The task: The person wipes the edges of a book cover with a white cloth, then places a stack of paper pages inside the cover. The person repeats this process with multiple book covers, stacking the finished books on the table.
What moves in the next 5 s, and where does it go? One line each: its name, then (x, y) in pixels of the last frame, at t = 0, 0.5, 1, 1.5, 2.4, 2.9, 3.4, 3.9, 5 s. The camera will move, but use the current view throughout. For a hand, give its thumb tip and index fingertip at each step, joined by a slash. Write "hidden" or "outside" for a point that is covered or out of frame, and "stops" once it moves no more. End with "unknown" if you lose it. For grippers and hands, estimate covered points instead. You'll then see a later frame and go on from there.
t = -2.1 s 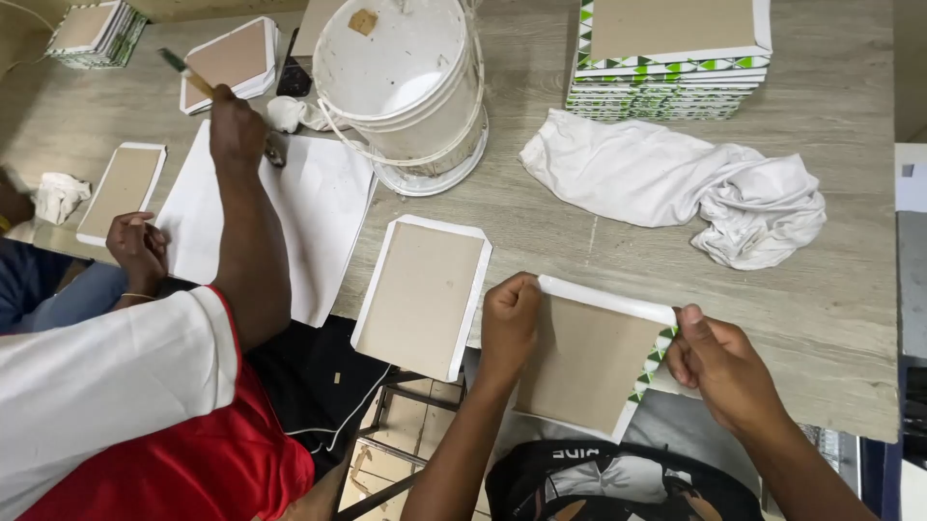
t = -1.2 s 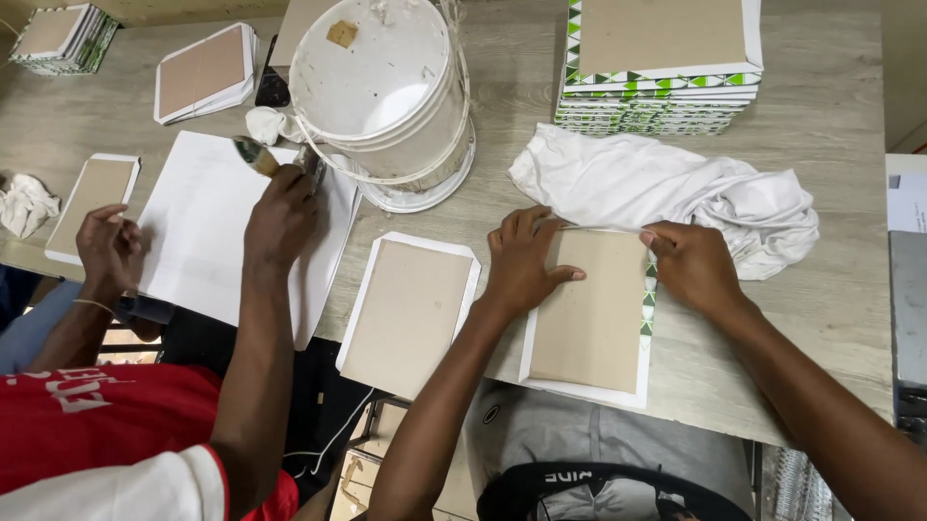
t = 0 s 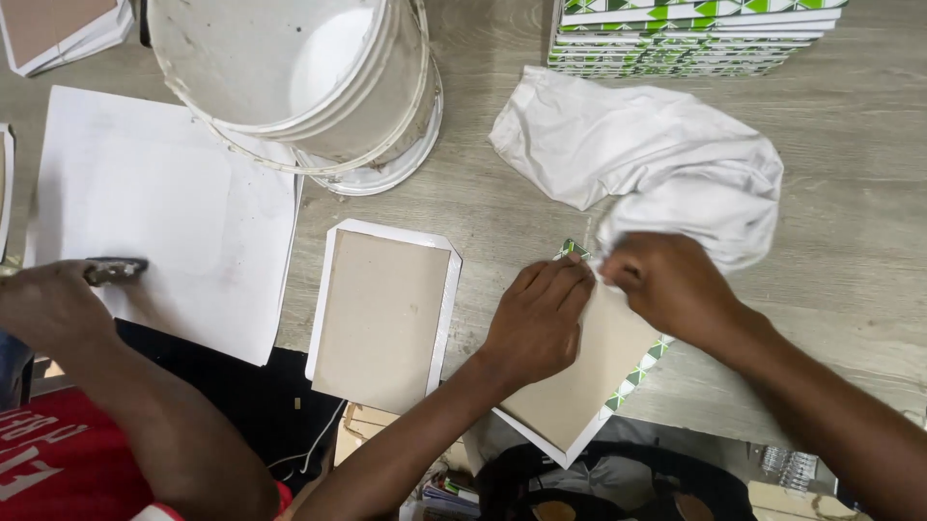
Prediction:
book cover with green triangle pattern: (575, 355) (572, 349) (567, 366) (567, 377) (556, 375) (558, 368) (550, 363) (534, 357) (557, 376)
large white cloth: (652, 166) (638, 159) (667, 184) (675, 207) (689, 209) (665, 181) (644, 170) (647, 178) (719, 252)
left hand: (566, 315)/(592, 279) (560, 303)/(588, 283) (555, 323)/(581, 295) (492, 417)/(505, 420) (630, 321)/(632, 279) (574, 306)/(593, 276) (562, 305)/(581, 298) (540, 311)/(569, 303) (498, 426)/(520, 451)
right hand: (621, 275)/(613, 288) (608, 255)/(588, 263) (687, 343)/(677, 344) (692, 292)/(704, 266) (640, 326)/(629, 324) (605, 285)/(607, 299) (573, 254)/(573, 262) (609, 288)/(595, 296) (740, 352)/(734, 345)

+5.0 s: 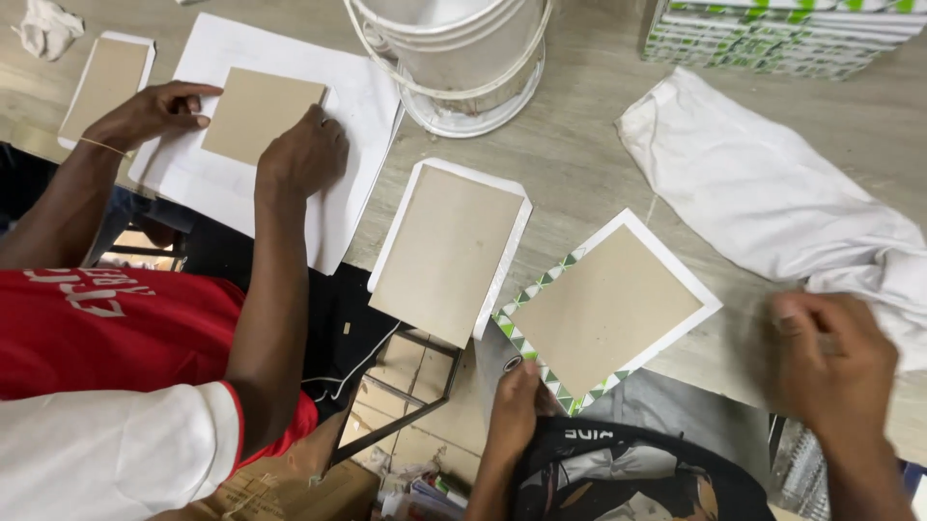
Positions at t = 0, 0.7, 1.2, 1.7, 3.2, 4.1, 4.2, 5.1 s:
book cover with green triangle pattern: (605, 311) (726, 469) (741, 189) outside outside stops
book cover with green triangle pattern: (449, 252) (449, 252) (449, 252) (446, 251) (651, 354) (620, 346) (618, 314) (616, 298)
large white cloth: (782, 195) (782, 195) (782, 195) (782, 195) (782, 195) (782, 195) (782, 195) (727, 181)
left hand: (534, 363)/(550, 391) (594, 388)/(559, 409) (523, 355)/(541, 361) (420, 336)/(440, 320) (549, 362)/(545, 336) (557, 288)/(574, 273) (563, 251)/(582, 235) (626, 279)/(658, 255)
right hand: (787, 309)/(781, 304) (714, 358)/(716, 398) (361, 163)/(361, 140) (568, 93)/(581, 64) (775, 312)/(765, 268) (667, 313)/(659, 283) (671, 286)/(669, 242) (669, 250)/(663, 241)

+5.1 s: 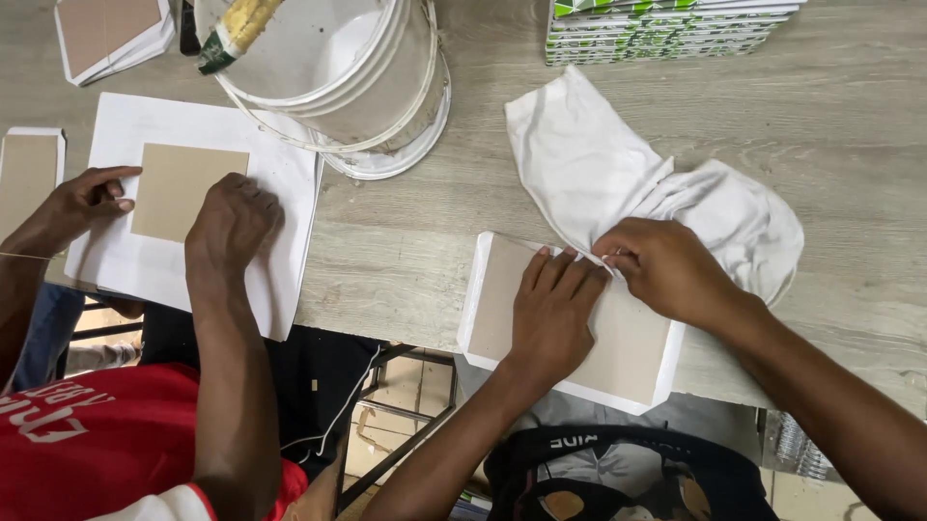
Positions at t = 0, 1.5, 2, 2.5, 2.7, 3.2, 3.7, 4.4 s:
book cover with green triangle pattern: (572, 321) (566, 324) (572, 330) (533, 369) (535, 374) (550, 325) (537, 330) (526, 319)
large white cloth: (652, 195) (704, 225) (743, 177) (743, 177) (743, 177) (743, 177) (710, 185) (673, 186)
left hand: (577, 302)/(603, 273) (511, 292)/(520, 273) (583, 408)/(559, 443) (488, 379)/(491, 349) (505, 343)/(524, 319) (486, 269)/(501, 243) (544, 298)/(572, 273) (502, 287)/(498, 251)
right hand: (613, 267)/(605, 259) (717, 273)/(708, 274) (615, 305)/(625, 266) (571, 321)/(571, 292) (572, 341)/(545, 290) (606, 311)/(607, 264) (575, 267)/(567, 265) (610, 287)/(600, 288)

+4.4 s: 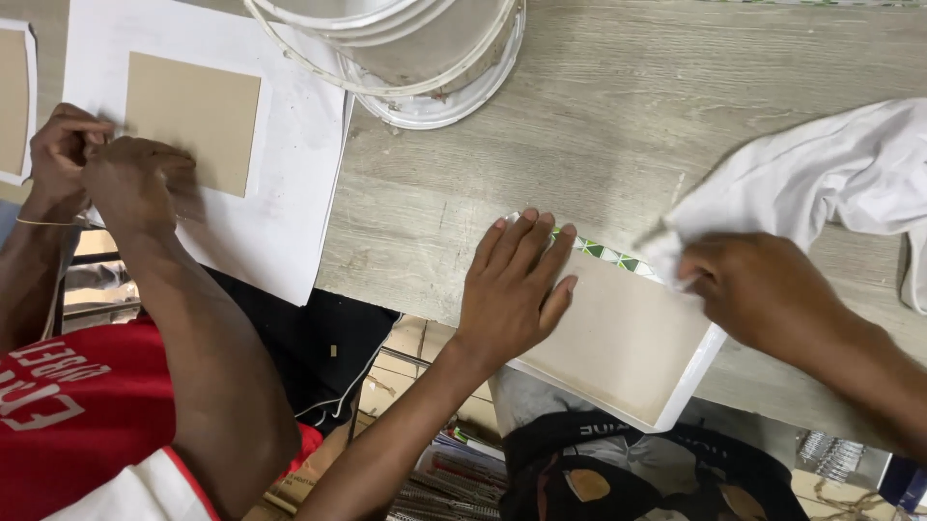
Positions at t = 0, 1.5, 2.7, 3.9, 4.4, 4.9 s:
book cover with green triangle pattern: (605, 321) (618, 345) (645, 276) (643, 319) (625, 309) (623, 312)
large white cloth: (804, 174) (880, 294) outside outside (862, 229) (881, 213)
left hand: (572, 273)/(573, 230) (533, 309)/(537, 272) (624, 221)/(680, 195) (646, 282)/(650, 226) (604, 262)/(623, 235) (592, 261)/(612, 252)
right hand: (689, 281)/(674, 280) (783, 289)/(769, 287) (859, 211)/(845, 202) (762, 322)/(755, 335) (736, 308)/(731, 309) (733, 303)/(734, 308)

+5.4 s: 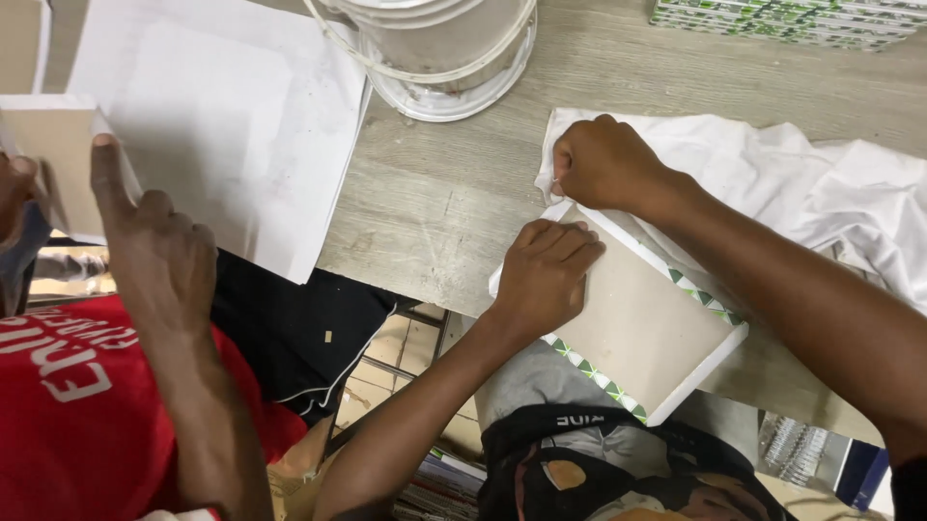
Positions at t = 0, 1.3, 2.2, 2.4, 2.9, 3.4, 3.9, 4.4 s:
book cover with green triangle pattern: (618, 311) (628, 362) (635, 370) (631, 367) (624, 363) (638, 362) (645, 357) (616, 277)
large white cloth: (768, 188) (867, 221) stops
left hand: (582, 260)/(602, 253) (553, 345)/(572, 318) (541, 322)/(579, 323) (543, 315)/(570, 320) (530, 306)/(561, 314) (543, 282)/(570, 291) (561, 278)/(584, 283) (606, 223)/(587, 167)
right hand: (568, 185)/(564, 189) (722, 240)/(688, 252) (726, 267)/(697, 259) (721, 266)/(693, 259) (726, 271)/(680, 265) (727, 263)/(716, 324) (705, 256)/(675, 257) (698, 177)/(683, 169)

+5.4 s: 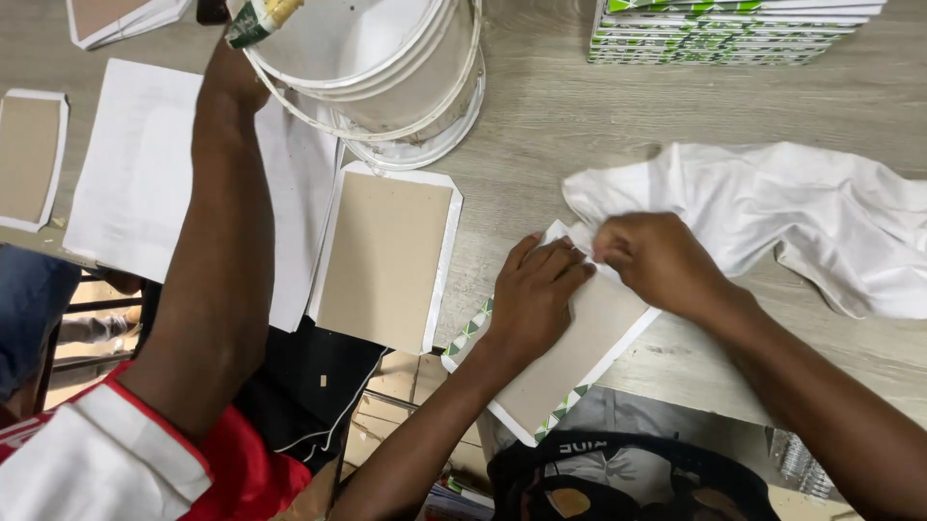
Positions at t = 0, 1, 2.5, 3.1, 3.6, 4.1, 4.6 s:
book cover with green triangle pattern: (550, 333) (550, 329) (547, 346) (603, 362) (670, 450) (704, 459) (600, 373)
large white cloth: (760, 210) (699, 184) (838, 264) (758, 311) stops
left hand: (567, 277)/(593, 268) (555, 274)/(570, 272) (531, 328)/(548, 296) (485, 379)/(490, 382) (550, 407)/(553, 388) (599, 386)/(604, 398) (493, 326)/(508, 336)
right hand: (608, 256)/(601, 258) (553, 220)/(554, 228) (725, 335)/(718, 340) (537, 395)/(517, 361) (572, 382)/(575, 389) (615, 397)/(622, 402) unknown

